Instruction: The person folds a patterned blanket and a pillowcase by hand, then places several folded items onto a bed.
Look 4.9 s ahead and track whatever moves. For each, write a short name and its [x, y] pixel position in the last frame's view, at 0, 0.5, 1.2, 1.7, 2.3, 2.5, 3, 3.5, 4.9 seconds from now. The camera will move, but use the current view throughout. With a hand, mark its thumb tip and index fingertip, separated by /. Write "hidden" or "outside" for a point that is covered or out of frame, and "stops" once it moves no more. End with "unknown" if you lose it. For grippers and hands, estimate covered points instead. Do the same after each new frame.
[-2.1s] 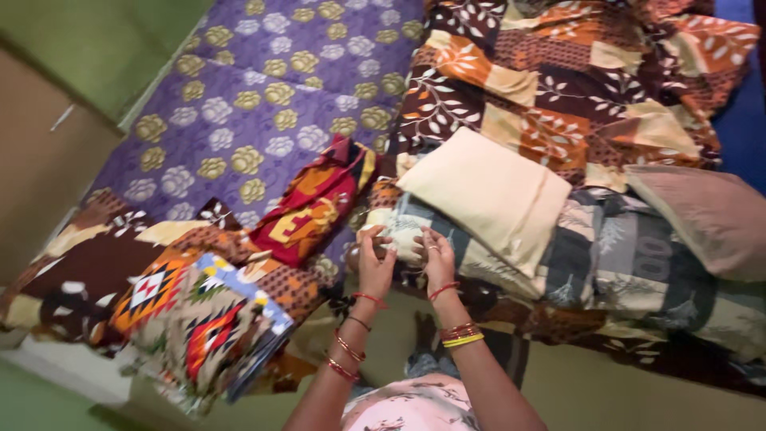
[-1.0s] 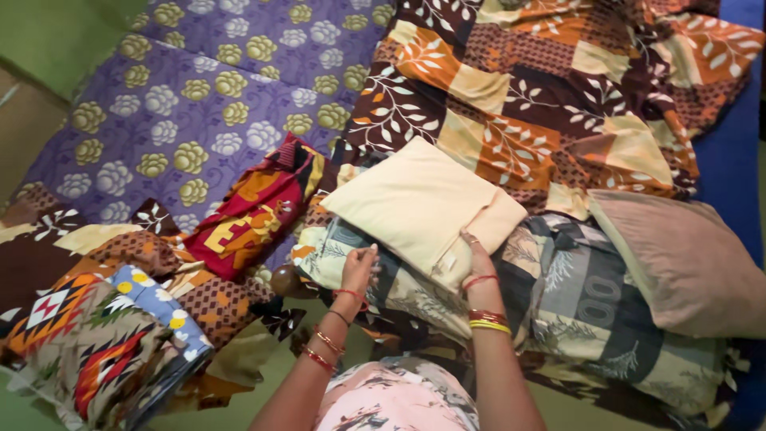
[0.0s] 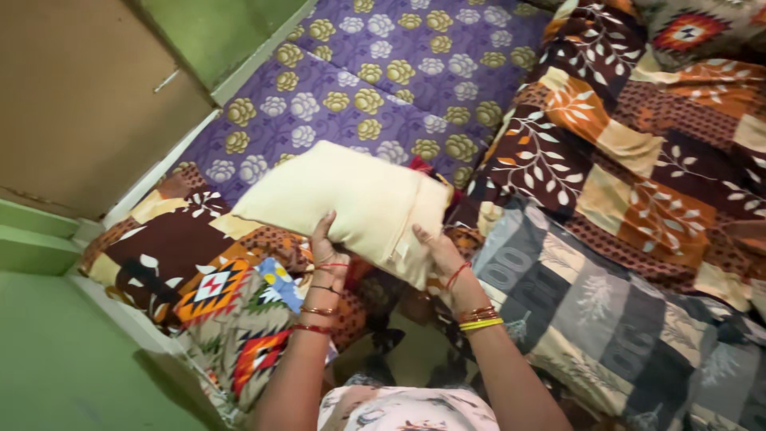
cream cushion: [345, 206] [254, 234] [247, 237] stops
grey checked pillow: [580, 314] [580, 314] [580, 314] [580, 314] [558, 311] [565, 312] [591, 319] [570, 311] [174, 253]
left hand: [331, 214]/[336, 204] [244, 239]/[250, 234] [364, 224]/[379, 228] [441, 269]/[448, 275] [455, 299]/[460, 305] [457, 308]/[462, 313] [485, 314]/[481, 327] [438, 300]/[453, 292] [172, 296]/[179, 282]
right hand: [418, 227]/[409, 229] [347, 281]/[347, 266] [396, 252]/[395, 242] [538, 357]/[531, 350] [582, 379]/[547, 371] [596, 371]/[563, 358] [610, 351]/[604, 343] [586, 338]/[578, 327] [261, 256]/[266, 248]

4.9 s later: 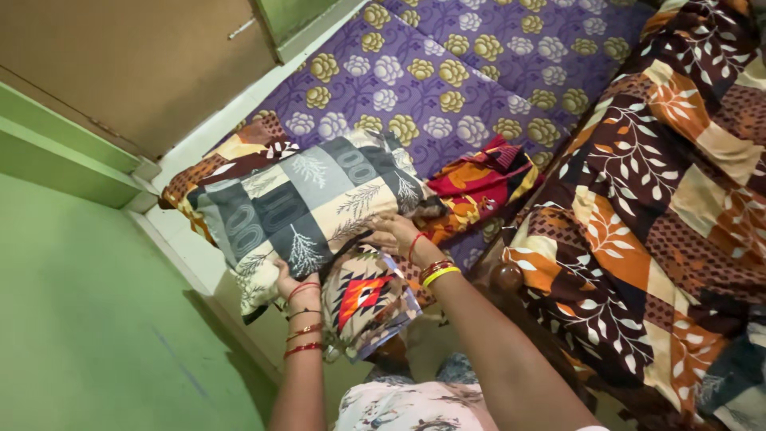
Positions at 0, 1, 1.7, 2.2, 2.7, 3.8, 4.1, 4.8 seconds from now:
grey checked pillow: [309, 210] [280, 212] stops
left hand: [280, 252]/[285, 239] [557, 277]/[574, 276] outside outside outside outside outside outside
right hand: [379, 222]/[379, 215] [663, 322]/[643, 301] outside outside outside outside outside outside

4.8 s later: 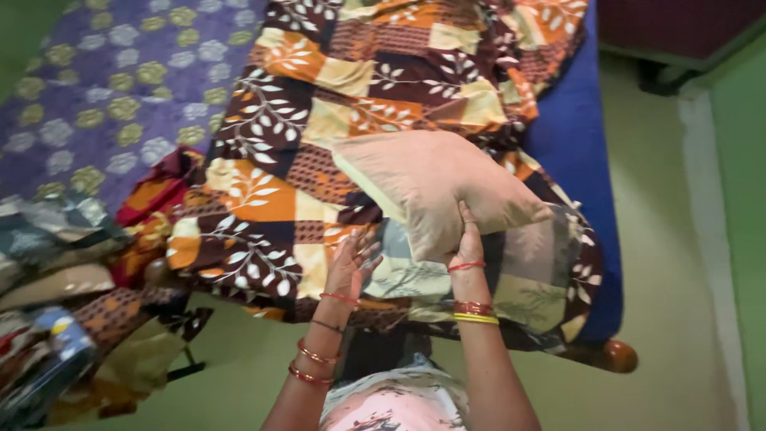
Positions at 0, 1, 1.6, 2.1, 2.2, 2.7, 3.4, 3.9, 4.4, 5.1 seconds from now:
dusty pink cushion: [440, 189] [66, 265] outside outside outside outside outside stops
left hand: [350, 237]/[362, 230] [17, 322]/[37, 306] outside outside outside outside [36, 264]/[45, 261] [146, 257]/[165, 260] [298, 265]/[304, 268] [357, 223]/[361, 222]
right hand: [466, 204]/[452, 199] [109, 273]/[106, 272] [54, 243]/[79, 230] outside outside outside [19, 271]/[22, 255] [169, 262]/[178, 247] [325, 279]/[335, 267] [409, 276]/[417, 277]

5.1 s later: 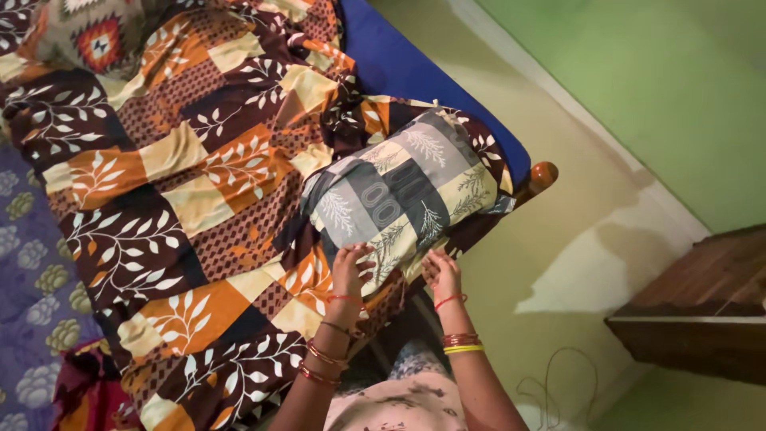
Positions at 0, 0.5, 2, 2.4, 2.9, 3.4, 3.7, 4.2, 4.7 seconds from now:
grey checked pillow: [401, 198] [401, 198] [434, 193] [364, 231] [221, 362] outside outside outside outside
left hand: [359, 251]/[361, 246] [339, 231]/[342, 229] [357, 294]/[359, 286] [289, 359]/[292, 363] outside outside outside outside outside
right hand: [432, 253]/[436, 248] [436, 227]/[424, 234] [439, 206]/[442, 207] [391, 244]/[394, 241] [261, 379]/[252, 373] outside outside outside outside

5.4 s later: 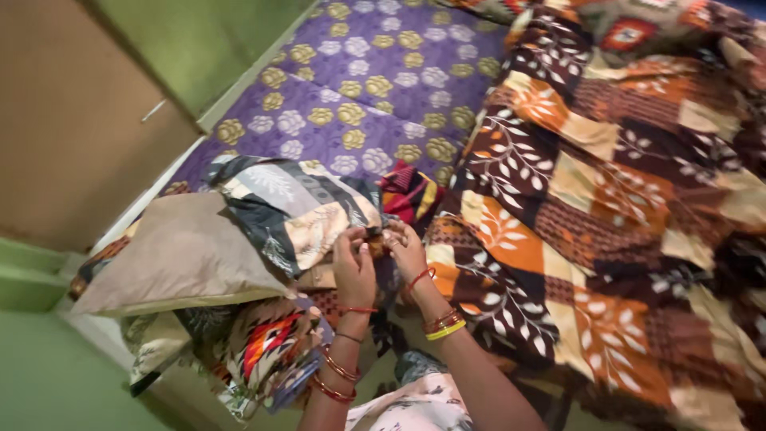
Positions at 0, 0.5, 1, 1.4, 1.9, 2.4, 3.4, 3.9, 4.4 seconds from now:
left hand: [363, 246]/[358, 232] [531, 310]/[532, 297] [733, 388]/[735, 378] outside outside outside outside outside outside
right hand: [389, 238]/[391, 224] [542, 312]/[548, 294] [731, 398]/[749, 383] outside outside outside outside outside outside

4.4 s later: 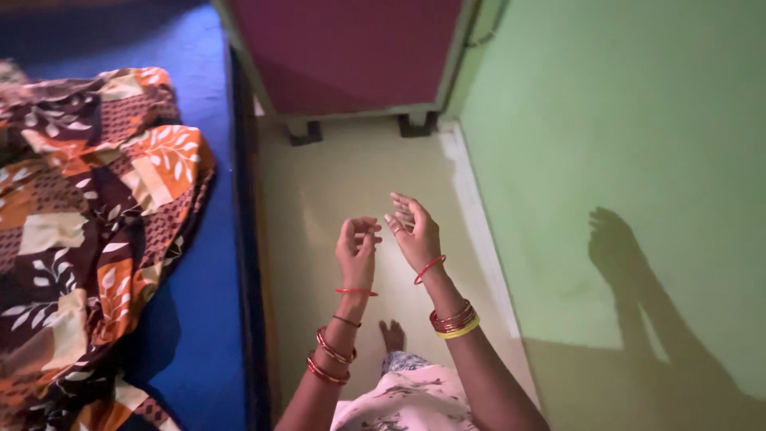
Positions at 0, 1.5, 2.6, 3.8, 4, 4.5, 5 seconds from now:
geometric patterned cushion: outside outside outside outside outside [74, 75] [82, 86]
orange and brown leaf-patterned blanket: [78, 239] [78, 239] [78, 239] [51, 133] [58, 139] [67, 142] [67, 142]
left hand: [370, 228]/[372, 222] [238, 2]/outside outside [101, 1]/[102, 4] [105, 5]/[106, 7] [111, 12]/[112, 14] [130, 31]/[130, 34]
right hand: [388, 218]/[394, 194] outside [157, 13]/[146, 8] [139, 42]/[132, 45] [172, 41]/[175, 45] [107, 46]/[118, 50] [99, 46]/[108, 50]

